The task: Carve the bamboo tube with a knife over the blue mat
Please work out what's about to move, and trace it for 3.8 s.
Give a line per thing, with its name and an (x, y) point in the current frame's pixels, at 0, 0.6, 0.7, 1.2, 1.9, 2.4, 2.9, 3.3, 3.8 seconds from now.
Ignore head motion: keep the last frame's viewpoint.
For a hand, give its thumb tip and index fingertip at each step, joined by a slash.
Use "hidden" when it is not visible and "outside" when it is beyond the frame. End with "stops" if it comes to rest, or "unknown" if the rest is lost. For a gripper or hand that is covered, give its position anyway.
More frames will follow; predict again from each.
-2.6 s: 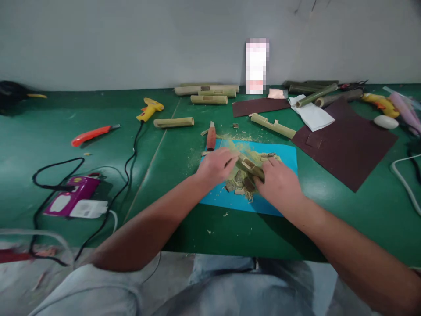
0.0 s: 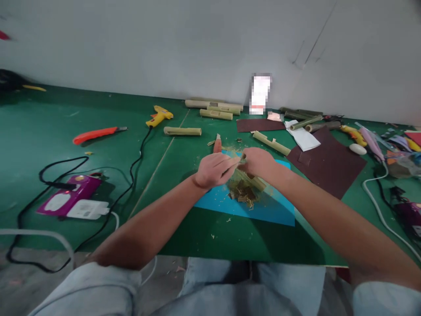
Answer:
green bamboo tube with a carved slot: (251, 178) (249, 158) (250, 152) (238, 154) (240, 155) (249, 174) (255, 177) (255, 177) (249, 173)
small thin carving knife: (226, 171) (226, 169) (225, 168) (212, 160) (212, 159) (222, 161) (233, 170) stops
left hand: (233, 166)/(239, 161) (231, 164)/(238, 161) (231, 163)/(237, 160) (219, 151)/(224, 150) (221, 150)/(225, 150) (231, 157)/(236, 156) (240, 167)/(244, 165) stops
right hand: (239, 166)/(243, 163) (251, 146)/(256, 146) (254, 144)/(257, 142) (244, 149)/(244, 144) (247, 150)/(248, 147) (264, 171)/(268, 172) (269, 176)/(277, 191) (269, 176)/(277, 184) (253, 174)/(252, 172)

